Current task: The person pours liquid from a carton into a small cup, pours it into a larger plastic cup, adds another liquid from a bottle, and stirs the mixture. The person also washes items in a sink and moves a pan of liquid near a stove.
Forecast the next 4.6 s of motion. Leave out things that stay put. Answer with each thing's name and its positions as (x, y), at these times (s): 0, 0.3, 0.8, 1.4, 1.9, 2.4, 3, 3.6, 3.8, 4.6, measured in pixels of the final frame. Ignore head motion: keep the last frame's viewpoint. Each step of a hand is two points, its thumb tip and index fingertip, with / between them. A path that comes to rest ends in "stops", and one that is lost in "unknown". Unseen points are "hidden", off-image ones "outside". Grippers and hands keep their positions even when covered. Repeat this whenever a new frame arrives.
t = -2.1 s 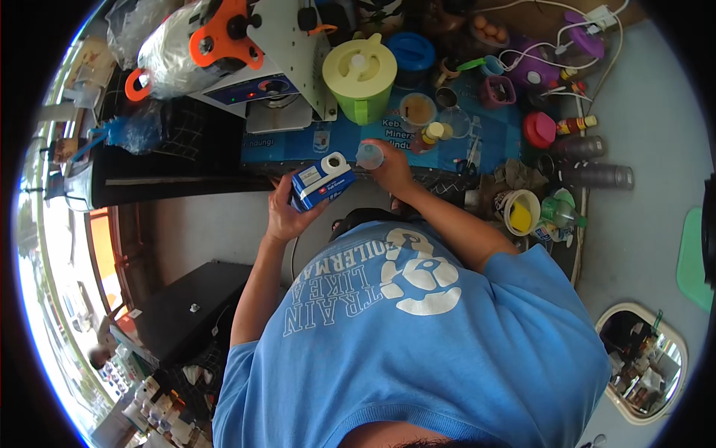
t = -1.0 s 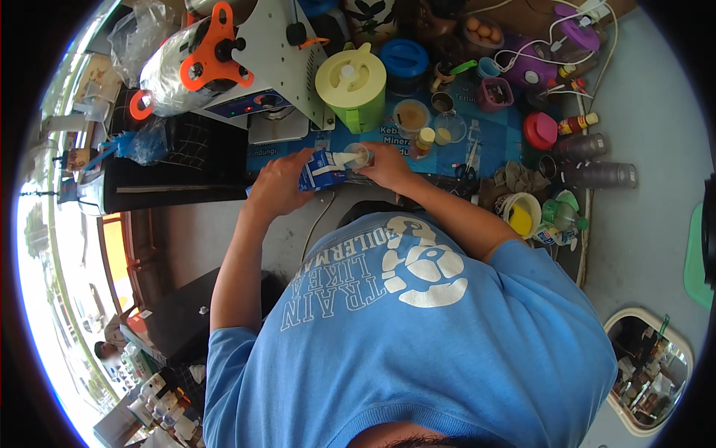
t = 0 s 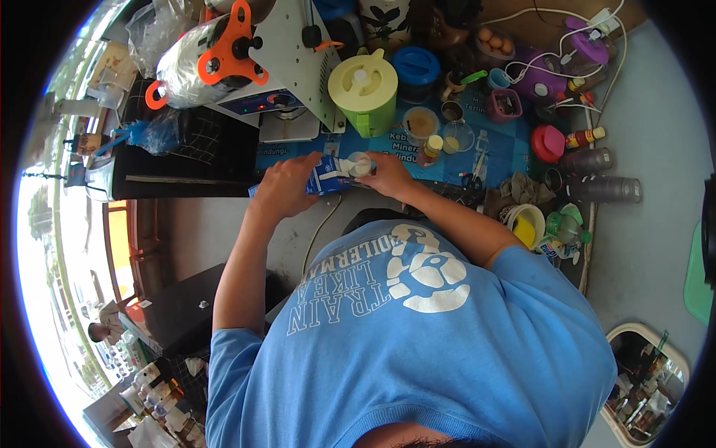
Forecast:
blue milk carton: (327, 176) (327, 176) (326, 177) (324, 176) (324, 178) (334, 185) (346, 189) (340, 194) (337, 197) (330, 203)
small clear measuring jigger: (360, 165) (359, 165) (358, 166) (357, 164) (358, 164) (378, 172) (471, 168) (467, 154) stops
left hand: (312, 194)/(317, 155) (312, 195)/(316, 156) (310, 196)/(315, 156) (308, 195)/(314, 155) (309, 197)/(312, 157) (327, 205)/(322, 170) (345, 204)/(333, 175) (341, 208)/(325, 182) (338, 212)/(322, 186) (332, 217)/(315, 192)
right hand: (358, 179)/(360, 158) (357, 178)/(357, 157) (355, 179)/(355, 160) (354, 177)/(354, 159) (355, 178)/(355, 158) (369, 186)/(373, 165) (458, 177)/(468, 163) (462, 165)/(469, 157) (463, 166)/(472, 162) (464, 158)/(474, 156)

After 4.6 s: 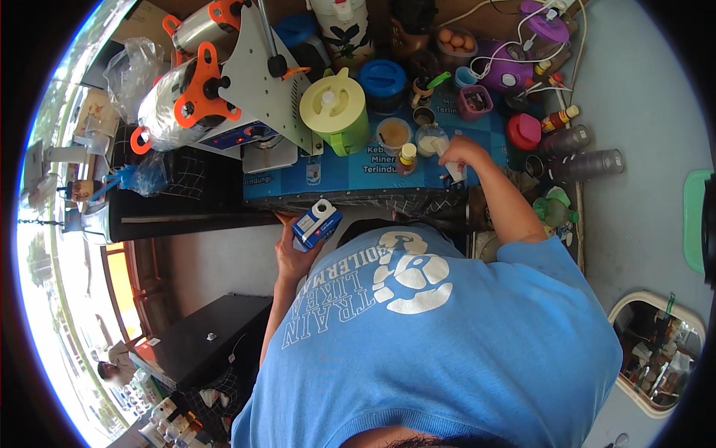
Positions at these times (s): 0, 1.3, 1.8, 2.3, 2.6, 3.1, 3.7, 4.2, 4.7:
blue milk carton: (317, 224) hidden (312, 209) (318, 196) (319, 196) (323, 198) (343, 182) (350, 169) (352, 168)
small clear measuring jigger: (447, 158) (446, 149) (397, 191) (357, 181) (356, 184) (358, 188) (438, 178) (445, 162) (443, 144)
right hand: (441, 161)/(452, 157) (442, 134)/(435, 147) (400, 211)/(397, 194) (362, 197)/(359, 174) (362, 200)/(360, 177) (362, 203)/(359, 182) (438, 197)/(443, 182) (432, 148)/(439, 157) (442, 127)/(433, 143)

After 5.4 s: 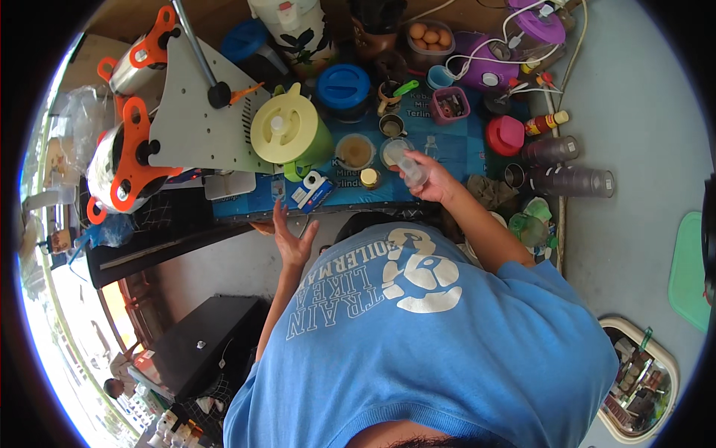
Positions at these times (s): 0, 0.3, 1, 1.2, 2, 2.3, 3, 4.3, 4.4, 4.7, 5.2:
blue milk carton: (312, 192) (312, 192) (312, 192) (312, 192) (312, 192) (314, 189) (323, 186) (208, 331) (205, 339) (190, 374) (172, 384)
small clear measuring jigger: (407, 165) (434, 156) (451, 143) (452, 145) (447, 142) (447, 142) (447, 142) hidden hidden hidden hidden
white screw cap: (277, 124) (277, 124) (277, 124) (277, 124) (280, 117) (292, 152) hidden hidden hidden (181, 370) (166, 384)
left hand: (318, 222)/(278, 198) (292, 211)/(265, 194) (253, 224)/(242, 221) (184, 245)/(177, 242) (291, 119)/(282, 111) (297, 153)/(292, 138) (322, 184)/(315, 181) (206, 329)/(198, 321) (203, 338)/(195, 330) (182, 367)/(182, 370) (157, 379)/(160, 384)
right hand: (408, 147)/(392, 161) (427, 162)/(425, 153) (435, 145)/(443, 135) (437, 147)/(446, 137) (372, 240)/(378, 225) (321, 207)/(330, 163) (315, 200)/(317, 173) (218, 332)/(203, 314) (215, 339)/(200, 320) (202, 376)/(185, 358) (182, 384)/(165, 371)

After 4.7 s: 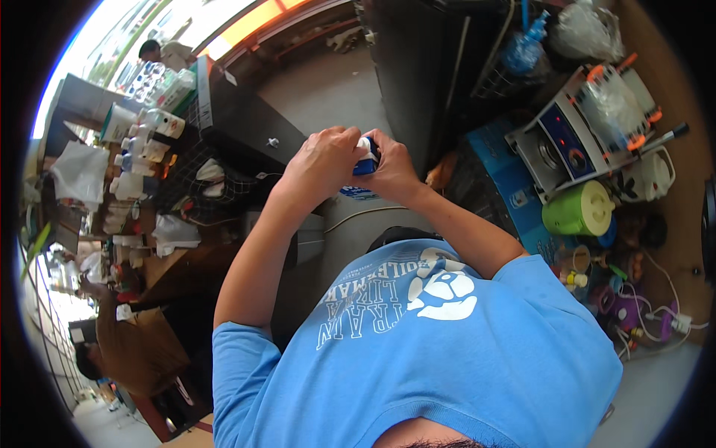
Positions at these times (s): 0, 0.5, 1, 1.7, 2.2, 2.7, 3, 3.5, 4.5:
blue milk carton: (364, 162) (315, 120) (257, 97) (187, 78) (170, 65) (172, 66) (173, 82) (196, 117) (243, 108)
white screw cap: (364, 144) (298, 109) (246, 86) (201, 88) (178, 91) (192, 93) (193, 109) (213, 145) (254, 119)
mini fridge door: hidden hidden hidden hidden (189, 60) (189, 60) (189, 60) (200, 80) (256, 60)
left hand: (364, 145)/(347, 143) (306, 95)/(291, 101) (261, 86)/(244, 98) (210, 91)/(203, 95) (207, 104)/(179, 118) (217, 101)/(193, 115) (218, 116)/(195, 128) (237, 150)/(220, 167) (272, 122)/(262, 132)
right hand: (345, 177)/(362, 144) (311, 143)/(313, 108) (264, 126)/(263, 99) (230, 104)/(205, 111) (202, 110)/(187, 110) (203, 107)/(204, 97) (202, 125)/(209, 114) (215, 140)/(207, 138) (283, 39)/(273, 30)

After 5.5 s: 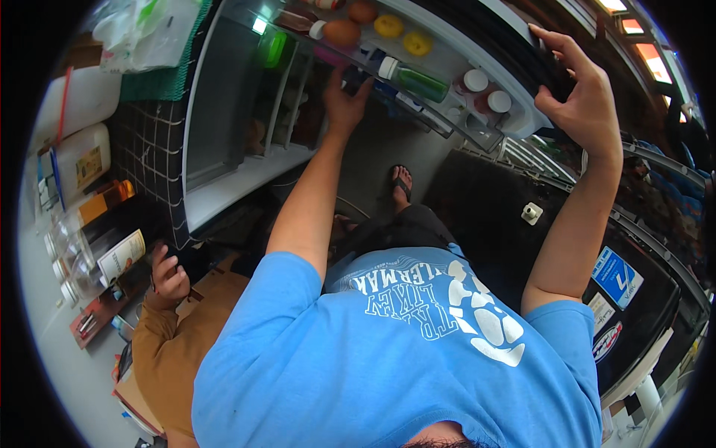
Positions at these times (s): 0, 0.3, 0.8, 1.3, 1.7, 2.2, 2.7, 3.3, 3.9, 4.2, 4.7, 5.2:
blue milk carton: (361, 74) (367, 57) (367, 57) (367, 57) hidden hidden hidden hidden hidden hidden hidden hidden
mini fridge door: (447, 73) (446, 69) (452, 77) (379, 64) (186, 159) (164, 240) (213, 177) hidden hidden hidden hidden hidden
tan citrus juicer with handle: (255, 137) (255, 137) (261, 131) (291, 172) (257, 277) (198, 309) (152, 316) hidden hidden hidden hidden hidden
metal spoon: hidden hidden hidden hidden hidden hidden hidden hidden hidden hidden (444, 428) (411, 428)
left hand: (367, 77)/(346, 63) (266, 137)/(261, 141) (262, 138)/(267, 137) (298, 188)/(302, 186) (272, 281)/(279, 274) (225, 340)/(232, 318) (275, 333)/(269, 323) (313, 370)/(312, 369) (407, 420)/(412, 418) (443, 418)/(447, 418) (445, 430)/(447, 428) (416, 430)/(417, 429)
right hand: (551, 84)/(533, 26) (555, 84)/(530, 24) (559, 99)/(539, 38) (486, 137)/(488, 47) (310, 220)/(252, 195) (219, 234)/(189, 225) (286, 235)/(257, 211) (268, 372)/(268, 369) outside outside (369, 417)/(367, 415) (412, 394)/(416, 399)

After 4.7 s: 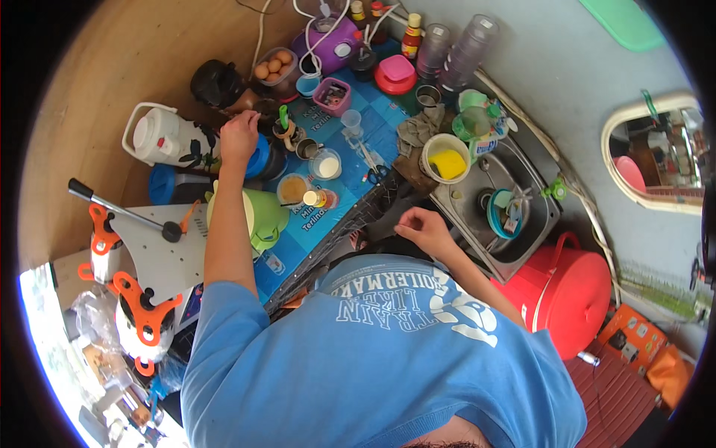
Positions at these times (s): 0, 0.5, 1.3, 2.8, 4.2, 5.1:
large clear plastic cup: (326, 165) (321, 171) (395, 164) (456, 144) (458, 134) (486, 171)
metal spoon: (262, 116) (316, 165) (389, 156) (468, 110) (483, 84) (522, 105)
left hand: (257, 113)/(254, 112) (299, 168)/(299, 166) (396, 152)/(393, 146) (487, 116)/(484, 113) (497, 91)/(493, 88) (539, 127)/(540, 108)
right hand: (397, 227)/(401, 223) (327, 187)/(330, 152) (376, 177)/(403, 139) (418, 153)/(470, 89) (408, 136)/(471, 74) (445, 168)/(496, 99)

